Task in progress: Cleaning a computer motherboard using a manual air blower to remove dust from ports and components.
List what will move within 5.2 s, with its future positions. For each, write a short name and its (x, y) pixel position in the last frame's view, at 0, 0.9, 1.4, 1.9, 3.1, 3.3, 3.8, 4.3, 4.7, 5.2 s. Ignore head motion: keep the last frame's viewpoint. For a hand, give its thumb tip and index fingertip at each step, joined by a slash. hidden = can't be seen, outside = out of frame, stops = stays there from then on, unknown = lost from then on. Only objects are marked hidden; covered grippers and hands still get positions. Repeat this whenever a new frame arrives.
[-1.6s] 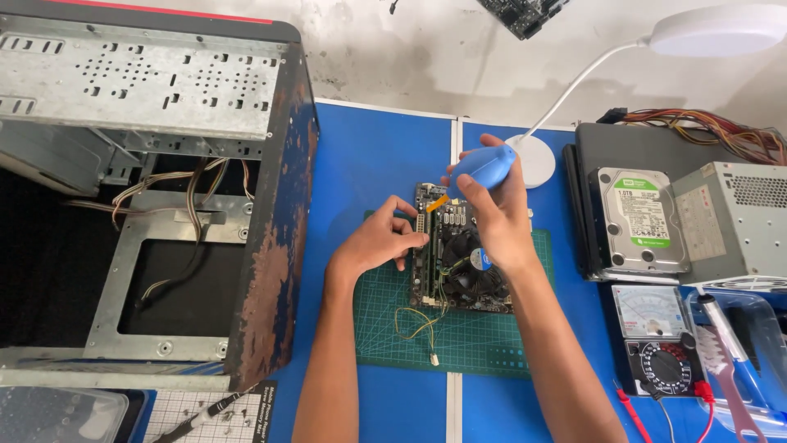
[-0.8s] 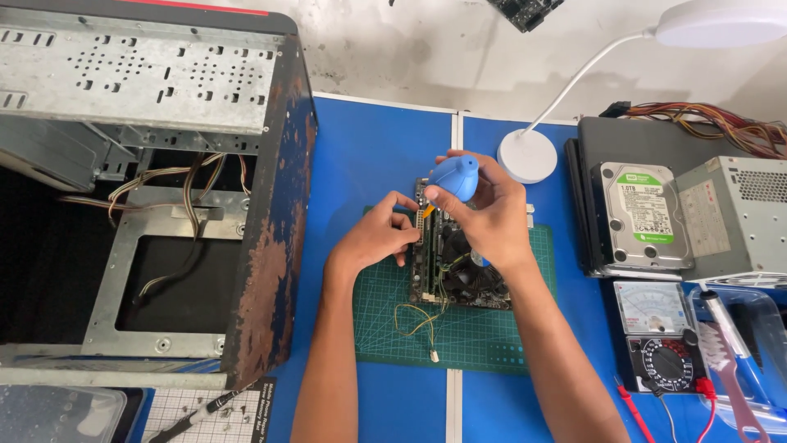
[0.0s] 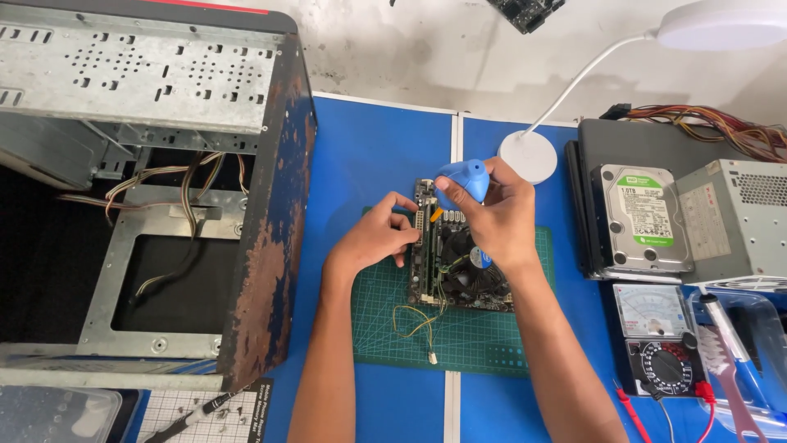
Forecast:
blue rubber air blower with orange nozzle: (461, 183) (468, 181) (481, 169) (480, 175) (505, 173) (505, 173) (503, 190) (505, 207) (477, 215) (459, 226)
left hand: (424, 236)/(415, 214) (422, 230)/(416, 215) (420, 224)/(417, 216) (422, 220)/(417, 216) (420, 214)/(417, 216) (421, 213)/(416, 216) (420, 202)/(416, 216) stops
right hand: (442, 185)/(459, 174) (453, 174)/(470, 177) (456, 168)/(480, 143) (460, 165)/(479, 147) (492, 152)/(505, 177) (490, 151)/(501, 164) (530, 148)/(515, 158) (543, 166)/(504, 189) (518, 185)/(467, 198) (481, 195)/(451, 215)

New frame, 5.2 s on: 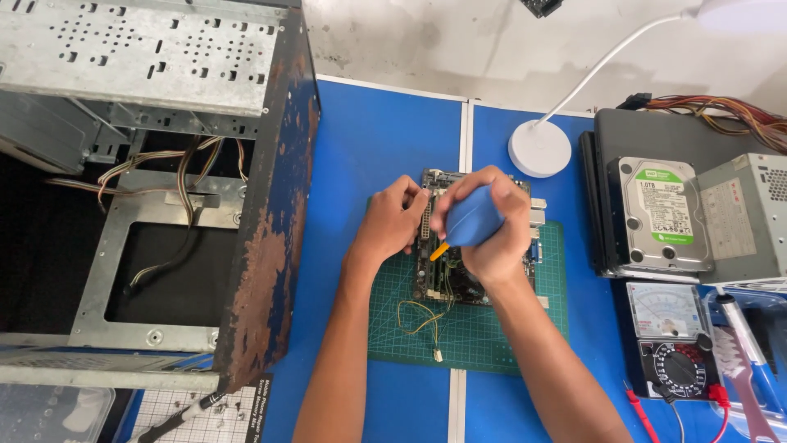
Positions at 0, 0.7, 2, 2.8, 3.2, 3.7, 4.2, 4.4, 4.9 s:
blue rubber air blower with orange nozzle: (472, 219) (460, 235) (438, 232) (531, 193) (520, 190) (500, 207) (463, 233) (468, 220) (459, 226)
right hand: (497, 186)/(464, 207) (452, 195)/(453, 230) (413, 209)/(423, 239) (569, 157)/(550, 184) (552, 156)/(530, 176) (514, 163)/(509, 194) (452, 196)/(459, 227) (477, 184)/(460, 206) (454, 187)/(441, 216)

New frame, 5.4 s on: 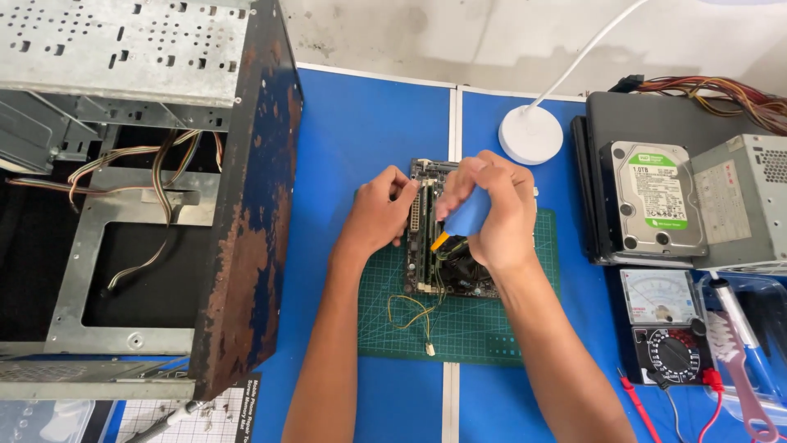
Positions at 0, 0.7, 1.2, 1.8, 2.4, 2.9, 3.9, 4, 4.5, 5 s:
blue rubber air blower with orange nozzle: (467, 213) (468, 205) (441, 223) (441, 231) (443, 225) (450, 208) (452, 200) (453, 195) (496, 173) (527, 146)
right hand: (472, 166)/(470, 201) (479, 161)/(465, 189) (439, 182)/(423, 211) (426, 197)/(435, 231) (437, 178)/(444, 221) (451, 169)/(450, 198) (424, 183)/(438, 203) (426, 177)/(433, 192) (482, 140)/(490, 148) (511, 126)/(539, 113)

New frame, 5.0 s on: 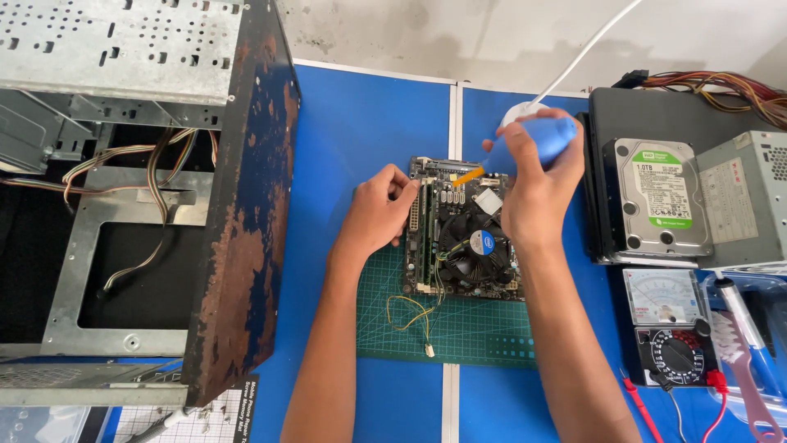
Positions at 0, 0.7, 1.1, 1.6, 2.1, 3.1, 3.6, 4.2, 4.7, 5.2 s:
blue rubber air blower with orange nozzle: (529, 144) (515, 135) (521, 136) (526, 135) (517, 139) (532, 136) (539, 139) (516, 138) (510, 140) (490, 149)
left hand: (415, 186)/(413, 199) (418, 186)/(414, 199) (417, 188)/(413, 200) (417, 189)/(413, 200) (416, 187)/(416, 183) (437, 201)/(439, 177) (430, 216)/(430, 167) (425, 207)/(428, 170) (431, 198)/(426, 171) (408, 174)/(423, 169)
right hand: (512, 123)/(540, 110) (500, 116)/(503, 122) (503, 115)/(512, 113) (512, 115)/(521, 106) (508, 111)/(494, 134) (527, 113)/(523, 118) (515, 116)/(526, 117) (484, 128)/(501, 123) (480, 132)/(496, 119) (465, 140)/(473, 136)

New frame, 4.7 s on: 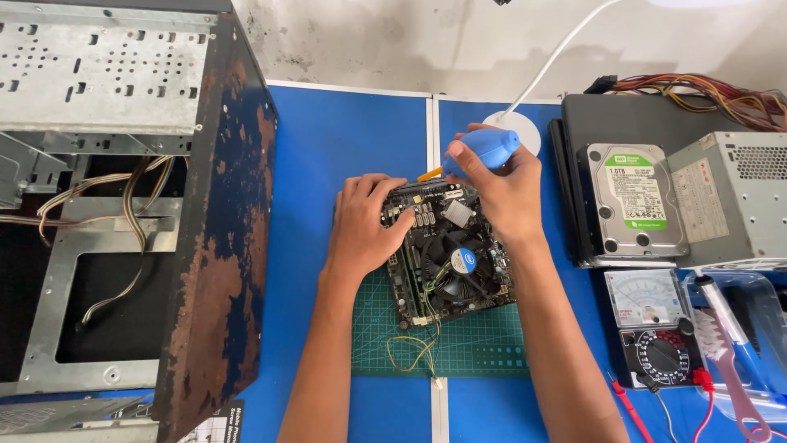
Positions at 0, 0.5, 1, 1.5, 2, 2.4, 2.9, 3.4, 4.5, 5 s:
blue rubber air blower with orange nozzle: (481, 151) (462, 161) (464, 162) (480, 156) (495, 150) (500, 149) (515, 146) stops
left hand: (410, 211)/(405, 184) (386, 189)/(402, 183) stops
right hand: (451, 145)/(467, 132) (436, 154)/(446, 149) (442, 150)/(448, 157) (462, 145)/(469, 156) (476, 135)/(481, 153) (480, 129)/(489, 147) (498, 128)/(507, 153) (506, 128)/(513, 144) (483, 132)/(505, 127) (482, 136)/(506, 132)

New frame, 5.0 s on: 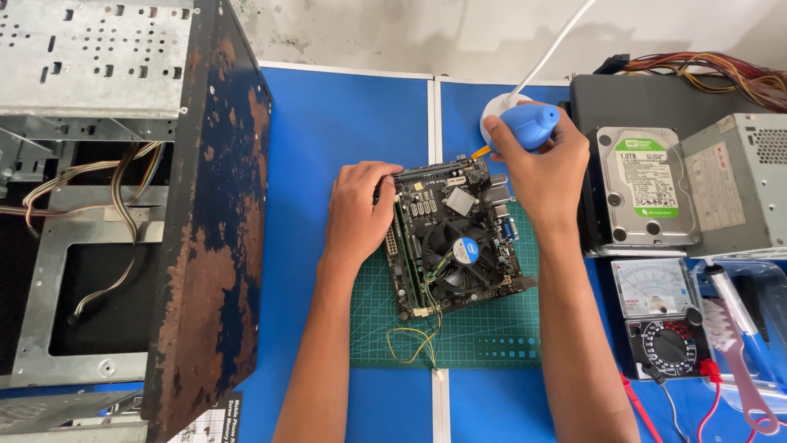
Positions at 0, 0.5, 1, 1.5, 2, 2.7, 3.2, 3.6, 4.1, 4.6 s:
blue rubber air blower with orange nozzle: (524, 128) (531, 126) (533, 127) (530, 128) (530, 129) (535, 128) (554, 140) (552, 141) (548, 138) (541, 140)
right hand: (487, 119)/(512, 115) (497, 115)/(521, 116) (497, 118)/(525, 114) (489, 122)/(519, 133) (497, 119)/(520, 142) (515, 121)/(534, 146) (529, 132)/(541, 134) (519, 136)/(532, 127) (521, 133)/(533, 125) (511, 127)/(523, 130)

